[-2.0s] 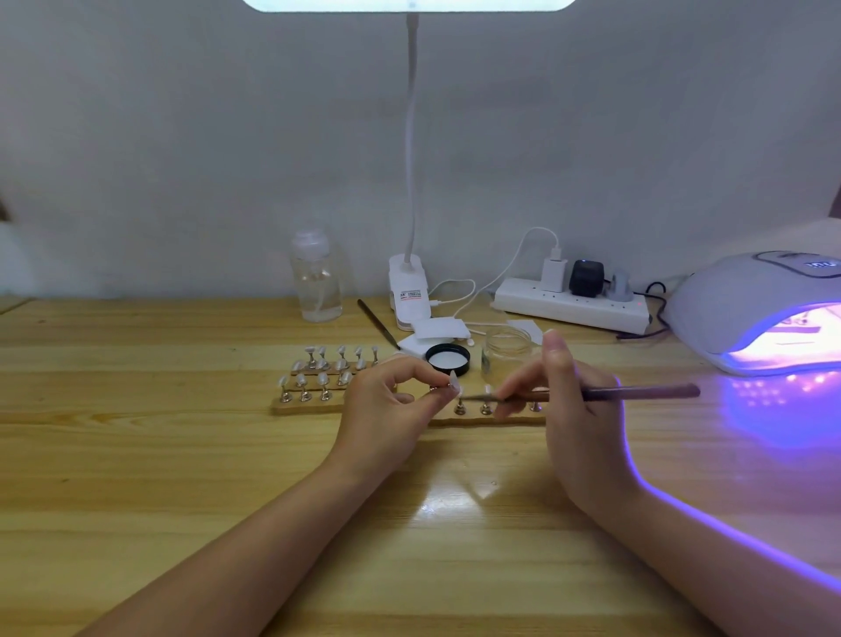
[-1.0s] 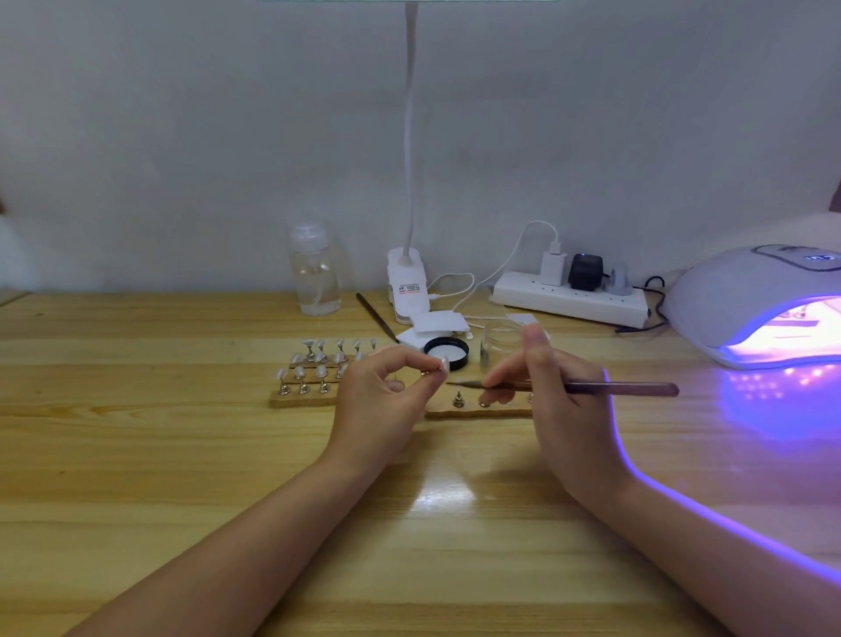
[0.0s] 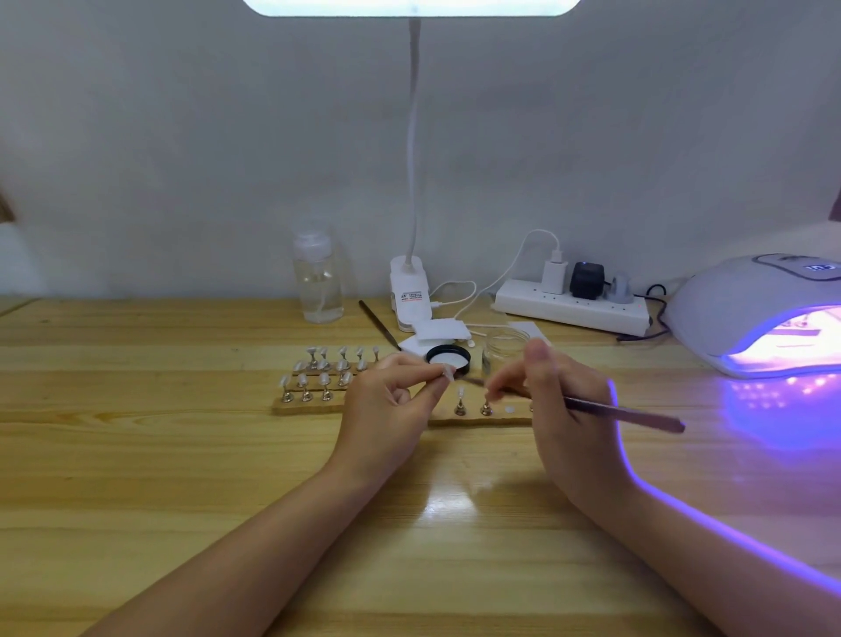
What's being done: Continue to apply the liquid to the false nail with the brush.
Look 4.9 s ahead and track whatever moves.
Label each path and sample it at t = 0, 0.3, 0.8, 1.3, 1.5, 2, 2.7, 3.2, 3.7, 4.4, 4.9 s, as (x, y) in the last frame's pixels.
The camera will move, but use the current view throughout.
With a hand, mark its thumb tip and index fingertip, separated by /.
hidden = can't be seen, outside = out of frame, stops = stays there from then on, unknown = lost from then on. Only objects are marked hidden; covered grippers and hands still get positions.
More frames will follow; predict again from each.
brown-handled nail brush: (573, 403) (565, 394) (567, 389) (588, 386) (531, 390) (560, 383) (557, 398) (580, 390) (587, 386) (534, 405) (594, 291)
false nail on metal stand: (448, 376) (446, 375) (448, 374) (449, 377) (456, 379) (494, 365) (508, 402) (500, 398) stops
false nail on metal stand: (538, 402) (538, 402) (538, 402) (538, 402) (538, 402) (538, 402) (538, 402) (532, 396) (537, 396) (488, 384) (463, 369)
left hand: (453, 372)/(462, 364) (449, 374)/(460, 364) (448, 376)/(459, 366) (459, 379)/(466, 368) (462, 389)/(472, 373) (487, 407)/(466, 334) (457, 409)/(469, 350) (442, 404)/(459, 352) (442, 401)/(459, 351) (486, 398)/(487, 380) (457, 385)/(471, 370)
right hand: (532, 338)/(486, 384) (526, 331)/(483, 385) (533, 330)/(488, 394) (570, 322)/(503, 341) (448, 387)/(470, 355) (485, 369)/(511, 346) (498, 397)/(510, 383) (521, 391)/(531, 377) (530, 385)/(540, 374) (470, 395)/(479, 371) (548, 264)/(540, 299)

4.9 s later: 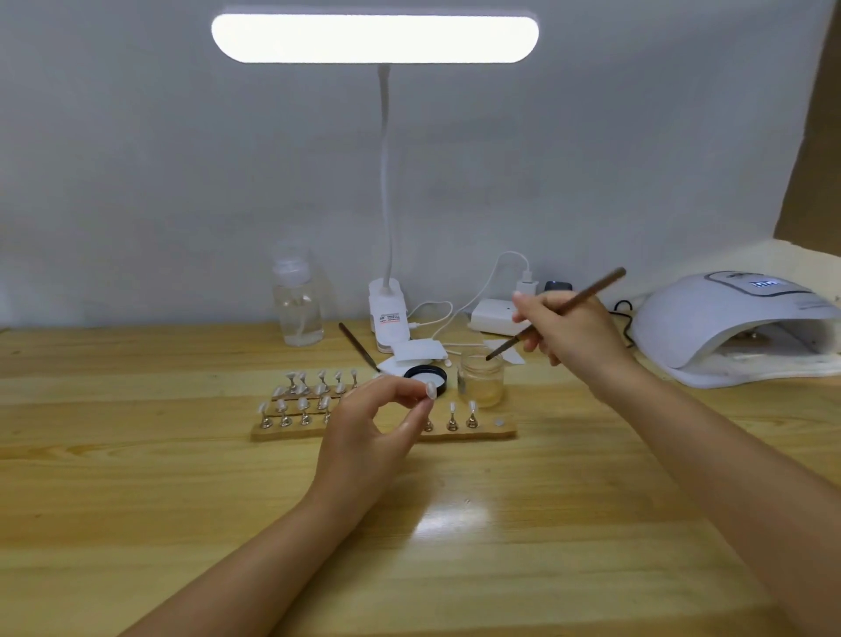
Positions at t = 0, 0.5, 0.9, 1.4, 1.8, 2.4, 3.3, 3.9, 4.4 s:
brown-handled nail brush: (556, 313) (521, 312) (551, 316) (555, 349) (545, 415) (544, 416) (550, 410) (539, 406) (546, 408)
right hand: (513, 288)/(507, 320) (477, 303)/(503, 329) (525, 287)/(532, 322) (522, 316)/(494, 335) (509, 355)/(469, 399) (509, 356)/(470, 414) (514, 353)/(472, 403) (502, 346)/(465, 395) (505, 345)/(468, 394)

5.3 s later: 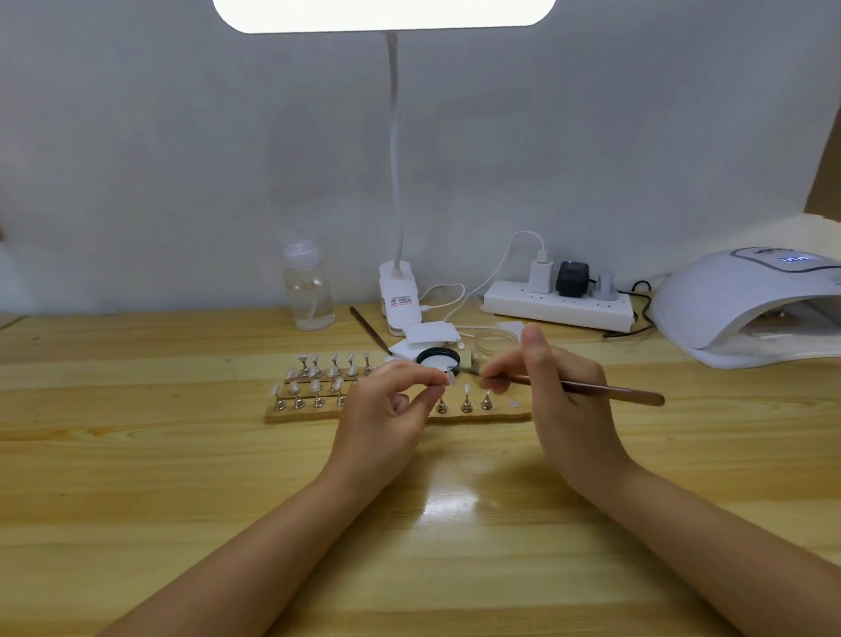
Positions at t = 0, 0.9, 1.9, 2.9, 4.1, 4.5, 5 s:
left hand: (442, 386)/(458, 378) (448, 388)/(442, 391) (446, 386)/(441, 391) (442, 382)/(449, 373) stops
right hand: (526, 322)/(481, 373) (520, 335)/(478, 382) (529, 325)/(483, 380) (519, 328)/(475, 369) (518, 322)/(476, 390) (517, 331)/(475, 378) (507, 339)/(470, 383)

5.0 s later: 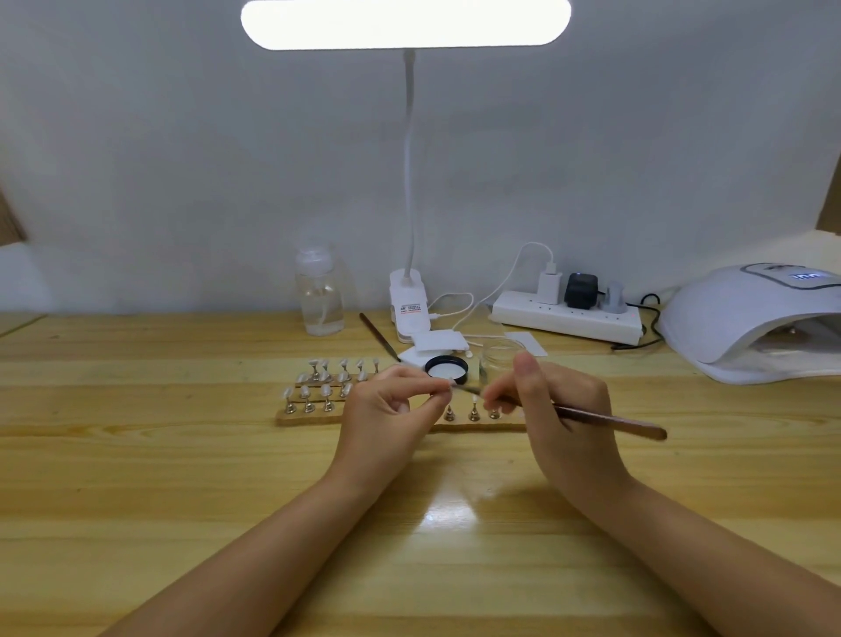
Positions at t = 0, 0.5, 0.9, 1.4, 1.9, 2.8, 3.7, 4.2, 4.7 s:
brown-handled nail brush: (559, 411) (558, 406) (554, 402) (556, 396) (567, 392) (528, 395) (577, 391) (603, 377) (567, 413)
false nail on metal stand: (449, 387) (449, 388) (448, 388) (449, 389) (449, 392) (458, 393) (524, 405) (526, 404) hidden
left hand: (453, 393)/(460, 383) (449, 392)/(459, 384) (452, 395)/(459, 385) (455, 395)/(458, 383) (457, 397)/(460, 390) (468, 401)/(470, 387) (466, 419)/(452, 354) (458, 420)/(459, 369) (464, 422)/(467, 402)
right hand: (515, 350)/(478, 391) (511, 346)/(481, 396) (508, 338)/(478, 391) (519, 330)/(480, 380) (536, 326)/(488, 383) (452, 402)/(472, 375) (515, 401)/(528, 381) (556, 334)/(515, 366) (495, 363)/(475, 409)

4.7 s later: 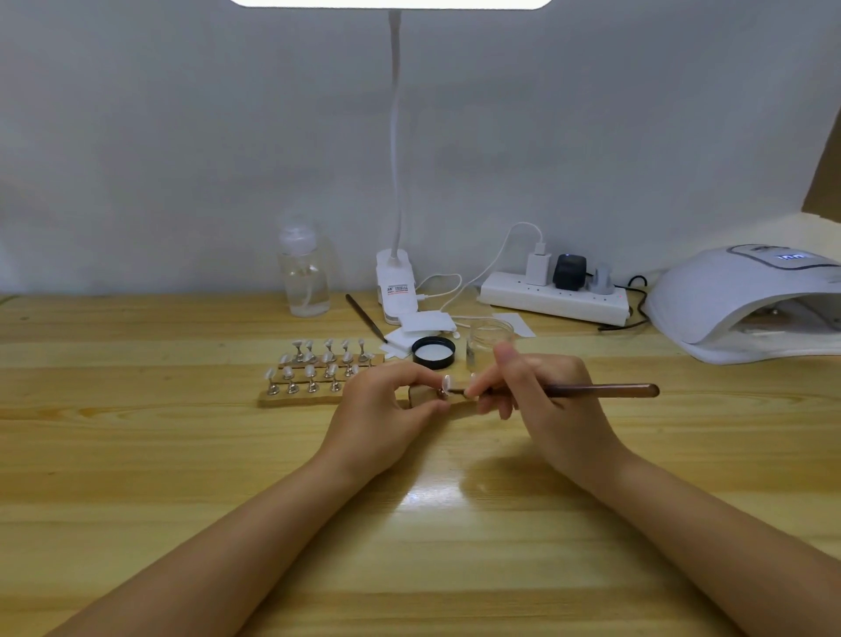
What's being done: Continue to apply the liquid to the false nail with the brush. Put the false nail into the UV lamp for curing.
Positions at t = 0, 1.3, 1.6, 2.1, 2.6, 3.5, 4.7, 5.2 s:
brown-handled nail brush: (553, 390) (577, 375) (584, 378) (565, 387) (589, 377) (613, 367) (554, 409) (554, 409)
false nail on metal stand: hidden (487, 381) (487, 379) (485, 380) (485, 380) (483, 380) (504, 359) (647, 350)
false nail on metal stand: hidden hidden hidden hidden (508, 379) (507, 377) (527, 357) (671, 355)
wooden nail holder strip: (457, 399) (458, 395) (456, 395) (455, 398) (455, 396) (453, 396) (473, 378) (608, 366)
left hand: (450, 402)/(453, 382) (447, 400)/(457, 381) (445, 397)/(458, 380) (444, 399)/(456, 383) (442, 401)/(454, 387) (443, 400)/(454, 385) (455, 394)/(460, 347) (592, 373)/(597, 309)
right hand: (482, 340)/(460, 387) (526, 323)/(483, 374) (537, 322)/(491, 383) (522, 335)/(482, 390) (544, 324)/(507, 383) (573, 314)/(530, 368) (560, 345)/(528, 351) (671, 360)/(651, 369)

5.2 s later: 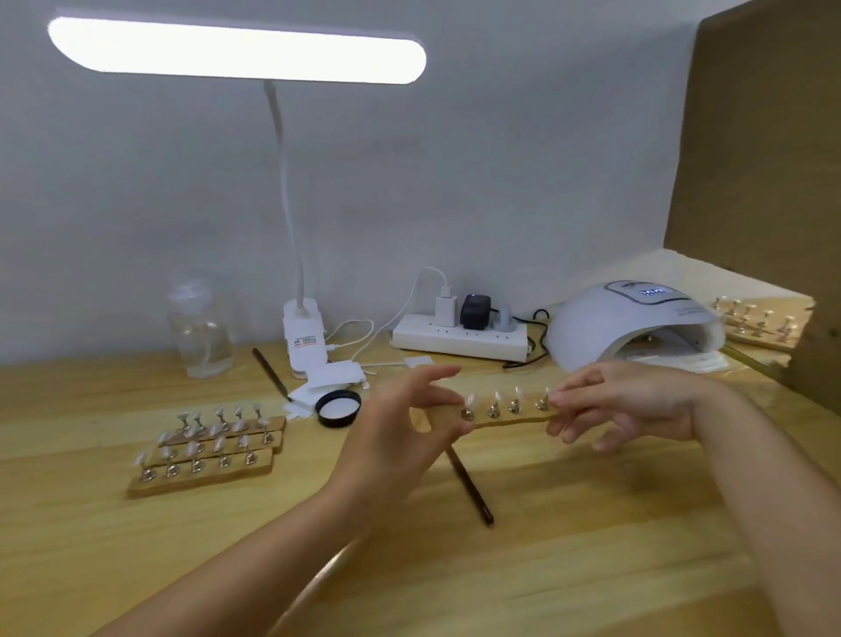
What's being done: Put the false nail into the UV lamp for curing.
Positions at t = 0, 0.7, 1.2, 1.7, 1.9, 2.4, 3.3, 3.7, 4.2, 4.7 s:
false nail on metal stand: (515, 402) (692, 364) (659, 367) (656, 363) (657, 362) (654, 368) (657, 368) (656, 368) (651, 362) (649, 358)
false nail on metal stand: (543, 401) (722, 360) (685, 364) (680, 362) (681, 361) (681, 366) (682, 368) (681, 368) (677, 360) (675, 355)
wooden nail holder strip: (491, 415) (672, 375) (638, 375) (636, 372) (637, 372) (635, 375) (638, 376) (636, 375) (633, 370) (631, 367)
wooden nail holder strip: hidden hidden hidden (661, 351) (672, 357) (805, 400) (751, 356) (760, 350) (761, 343) (769, 336)
left hand: (475, 425)/(468, 366) (659, 381)/(650, 364) (620, 377)/(606, 364) (618, 377)/(604, 365) (618, 374)/(606, 363) (621, 375)/(610, 363) (623, 374)/(616, 362) (621, 374)/(613, 362) (614, 369)/(606, 357) (612, 370)/(604, 358)
right hand: (546, 404)/(535, 410) (715, 364)/(711, 372) unknown

